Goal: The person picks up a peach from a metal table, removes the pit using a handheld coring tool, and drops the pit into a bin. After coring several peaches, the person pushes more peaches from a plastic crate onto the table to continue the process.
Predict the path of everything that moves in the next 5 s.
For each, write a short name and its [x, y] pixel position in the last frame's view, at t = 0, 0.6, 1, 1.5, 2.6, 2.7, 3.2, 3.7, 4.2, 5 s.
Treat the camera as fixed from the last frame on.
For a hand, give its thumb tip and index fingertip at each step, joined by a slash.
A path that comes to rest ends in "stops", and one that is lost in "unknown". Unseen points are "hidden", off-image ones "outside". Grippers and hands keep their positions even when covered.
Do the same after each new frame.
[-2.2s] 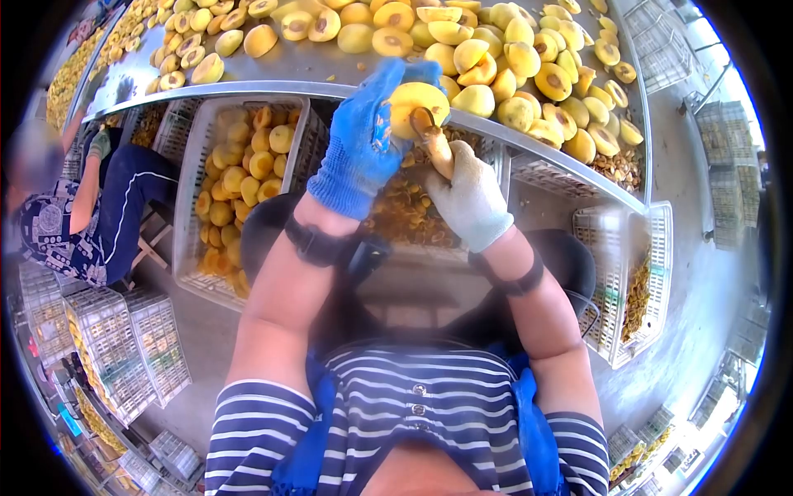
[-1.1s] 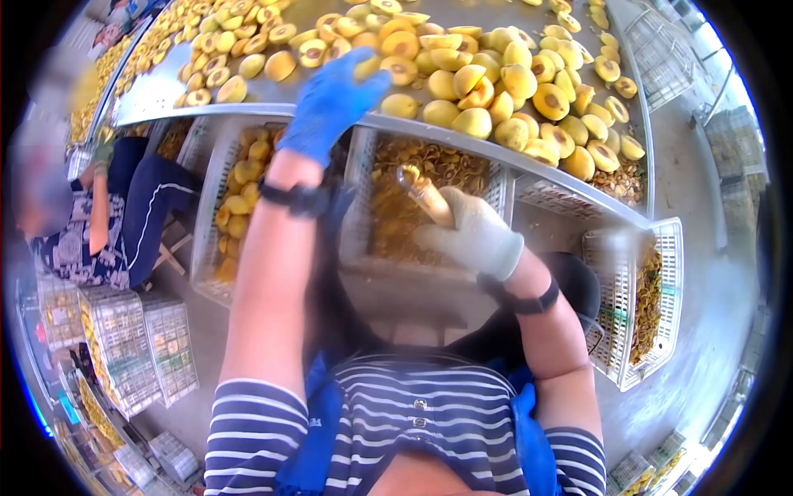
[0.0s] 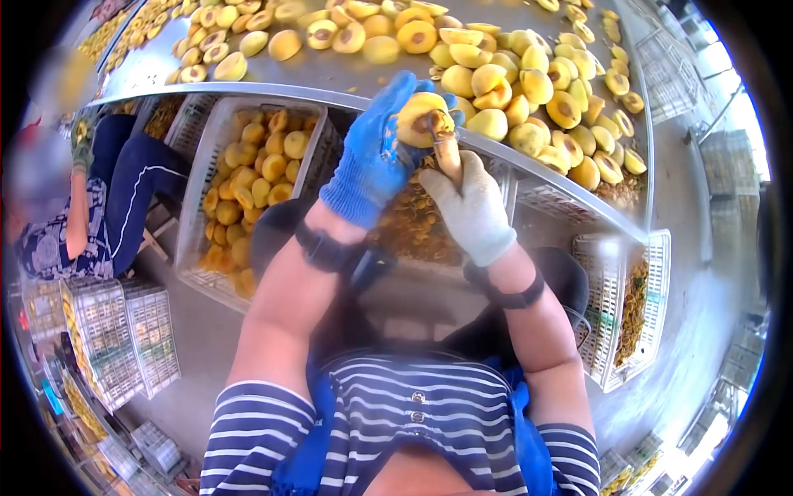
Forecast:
wooden-handled coring tool: [447, 151] [433, 170] [431, 191] [450, 223] [432, 177] [433, 177] [435, 195] [453, 226] [467, 200] [506, 155]
yellow peach half: [423, 119] [435, 127] [444, 158] hidden hidden hidden hidden hidden hidden hidden
yellow peach half: [434, 104] [434, 104] [434, 104] [434, 104] [423, 144] [423, 142] [449, 160] hidden hidden hidden
yellow peach half: [459, 110] [459, 110] [459, 110] [459, 110] [459, 110] [459, 110] [459, 110] [459, 110] [470, 102] [462, 87]
left hand: [435, 130]/[439, 82] [419, 88]/[443, 95] [453, 110]/[470, 134] [290, 99]/[293, 97] [418, 100]/[447, 98] [425, 99]/[452, 99] [456, 159]/[474, 137] [397, 95]/[378, 58] [470, 103]/[476, 80] [476, 63]/[476, 59]
right hand: [425, 171]/[448, 166] [410, 193]/[418, 199] [421, 219]/[431, 233] [451, 250]/[461, 238] [413, 196]/[426, 186] [410, 205]/[419, 204] [422, 231]/[421, 237] [471, 237]/[476, 231] [477, 218]/[490, 211] [481, 172]/[500, 170]

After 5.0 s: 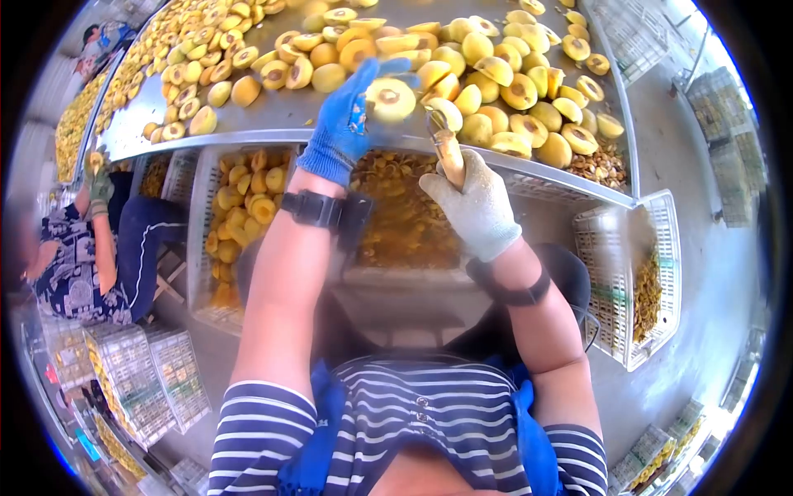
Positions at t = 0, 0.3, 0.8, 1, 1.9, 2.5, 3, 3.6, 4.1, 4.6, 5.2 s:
wooden-handled coring tool: [449, 154] [402, 172] [383, 168] [377, 175] [370, 210] [454, 245] [455, 197] [355, 161] [381, 138] [387, 119] [353, 165]
yellow peach half: [390, 99] [357, 140] [352, 136] [353, 141] [369, 183] hidden hidden hidden hidden hidden hidden
yellow peach half: [444, 114] [444, 114] [444, 114] [444, 114] [444, 114] [444, 114] [394, 93] [295, 138] [297, 121] [318, 150] [289, 149]
left hand: [394, 73]/[403, 66] [353, 107]/[372, 85] [330, 101]/[364, 106] [325, 102]/[362, 107] [383, 138]/[402, 160] [279, 126]/[273, 108] [389, 68]/[405, 64] [281, 115]/[311, 91] [304, 119]/[312, 82] [325, 138]/[342, 119] [277, 128]/[319, 106]
right hand: [424, 177]/[447, 170] [382, 198]/[407, 188] [369, 192]/[389, 183] [362, 200]/[378, 193] [363, 246]/[371, 249] [468, 256]/[450, 243] [446, 220]/[462, 210] [347, 186]/[366, 177] [357, 169]/[378, 150] [371, 147]/[380, 138] [359, 181]/[363, 165]

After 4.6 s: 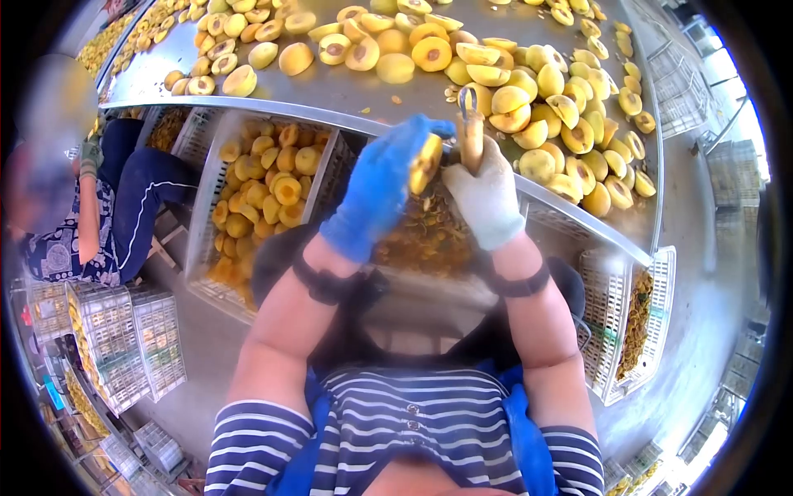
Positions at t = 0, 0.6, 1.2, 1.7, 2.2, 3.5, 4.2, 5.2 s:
wooden-handled coring tool: [471, 136] [421, 173] [428, 206] [428, 226] [481, 259] [440, 157] [430, 166] [415, 210]
yellow peach half: [425, 164] [392, 151] [427, 169] [432, 201] hidden hidden hidden hidden
yellow peach half: hidden hidden hidden hidden hidden [388, 162] [398, 143] [421, 182]
left hand: [428, 149]/[441, 130] [371, 120]/[414, 106] [431, 141]/[443, 134] [459, 156]/[463, 186] [316, 75]/[312, 68] [379, 125]/[414, 99] [390, 113]/[414, 99] [442, 140]/[453, 164]
right hand: [449, 161]/[456, 153] [424, 193]/[433, 176] [412, 240]/[420, 234] [422, 257]/[420, 257] [504, 264]/[502, 258] [419, 181]/[434, 144] [431, 179]/[445, 165] [401, 245]/[410, 249]

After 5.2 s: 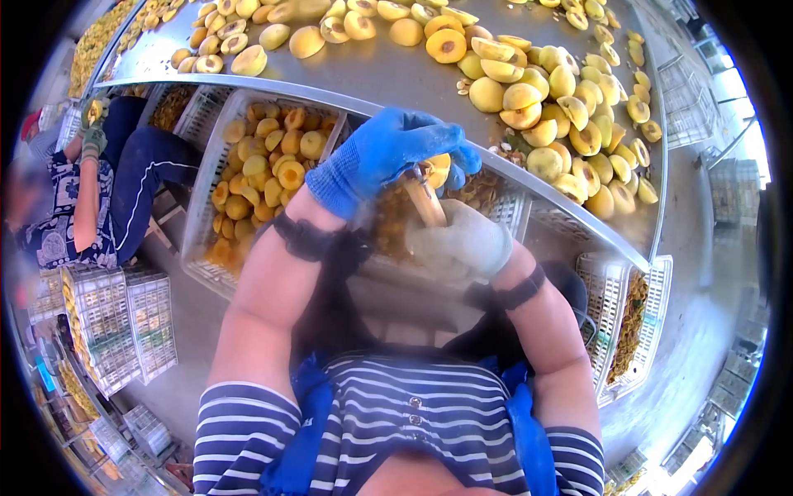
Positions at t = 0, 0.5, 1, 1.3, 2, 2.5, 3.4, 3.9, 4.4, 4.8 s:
wooden-handled coring tool: [425, 198] [466, 240] [519, 204] [489, 178] [448, 193] [460, 204] [556, 179] [496, 177] [469, 193] [479, 232]
yellow peach half: [487, 94] [487, 94] [484, 81] [454, 125] [454, 158] [474, 172] hidden hidden hidden hidden
yellow peach half: hidden hidden hidden [473, 91] [473, 91] [473, 91] [517, 125] [482, 151] [488, 161] [450, 166]
left hand: [458, 129]/[466, 155] [373, 93]/[353, 63] [487, 65]/[492, 56] [469, 133]/[472, 80] [466, 118]/[456, 133] [495, 126]/[503, 155] [497, 135]/[525, 96] [492, 136]/[498, 95] [481, 105]/[500, 118] [404, 105]/[453, 99]
right hand: [409, 232]/[417, 237] [484, 254]/[494, 242] [511, 227]/[528, 222] [468, 202]/[488, 191] [431, 212]/[445, 206] [440, 236]/[445, 239] [535, 196]/[540, 192] [472, 192]/[499, 182] [443, 221]/[450, 223] [471, 275]/[470, 271]

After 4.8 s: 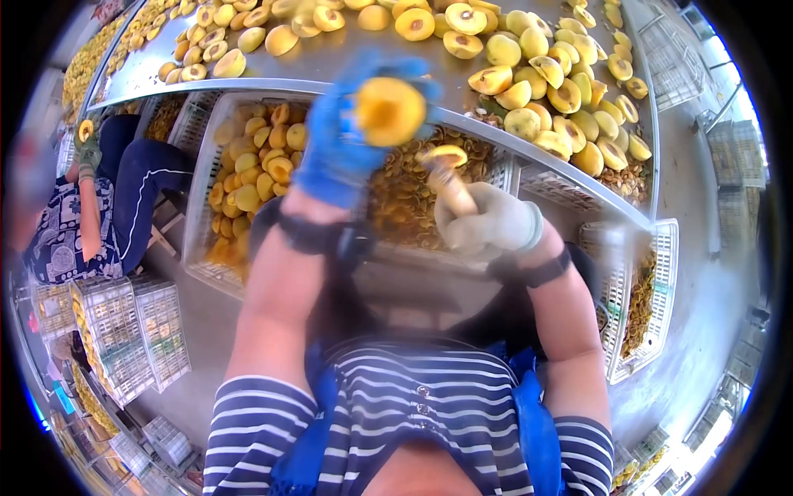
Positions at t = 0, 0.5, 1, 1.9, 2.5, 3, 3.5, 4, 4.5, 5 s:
wooden-handled coring tool: [451, 188] [513, 170] [537, 118] [482, 102] [454, 148] [444, 165] [432, 170] [417, 194] [456, 212] [483, 223]
yellow peach half: [491, 81] [501, 75] [488, 116] [460, 111] [429, 118] [423, 132] [438, 146] [423, 172] hidden hidden
left hand: [349, 70]/[400, 60] [500, 86]/[506, 59] [490, 127]/[496, 78] [454, 101]/[476, 91] [436, 98]/[446, 73] [435, 104]/[453, 85] [455, 101]/[462, 109] [453, 151]/[460, 148] [278, 106]/[268, 77] [515, 56]/[504, 35]
right hand: [446, 232]/[448, 231] [509, 188]/[529, 187] [507, 134]/[501, 131] [456, 125]/[474, 114] [446, 166]/[467, 155] [437, 184]/[452, 169] [418, 202]/[423, 209] [402, 229]/[408, 225] [466, 233]/[474, 220] [494, 238]/[501, 231]

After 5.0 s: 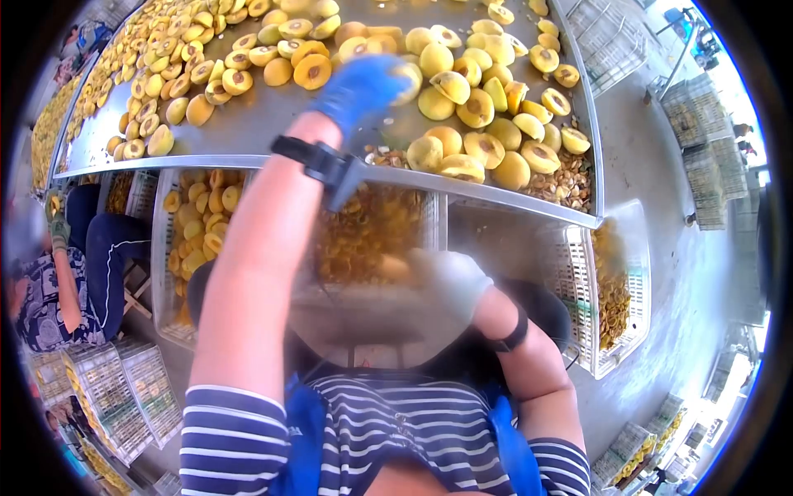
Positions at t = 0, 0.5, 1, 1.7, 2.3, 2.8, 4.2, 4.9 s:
wooden-handled coring tool: [395, 267] [419, 283] [432, 286] [436, 289] [410, 154] [270, 180] [393, 234] [346, 162]
yellow peach half: hidden hidden hidden [496, 143] [385, 173] [219, 168] hidden hidden
yellow peach half: hidden hidden hidden [327, 73] [327, 73] [327, 73] [327, 73] [291, 192]
left hand: [409, 82]/[399, 61] [458, 171]/[444, 142] [469, 140]/[500, 108] [495, 157]/[483, 129] [368, 153]/[381, 123] [201, 161]/[226, 129] [304, 81]/[279, 53] [265, 174]/[283, 121]
right hand: [407, 280]/[417, 270] [432, 297]/[440, 284] [437, 296]/[454, 289] [440, 301]/[454, 290] [373, 180]/[378, 171] [255, 212]/[281, 185] [405, 249]/[419, 237] [312, 188]/[321, 166]

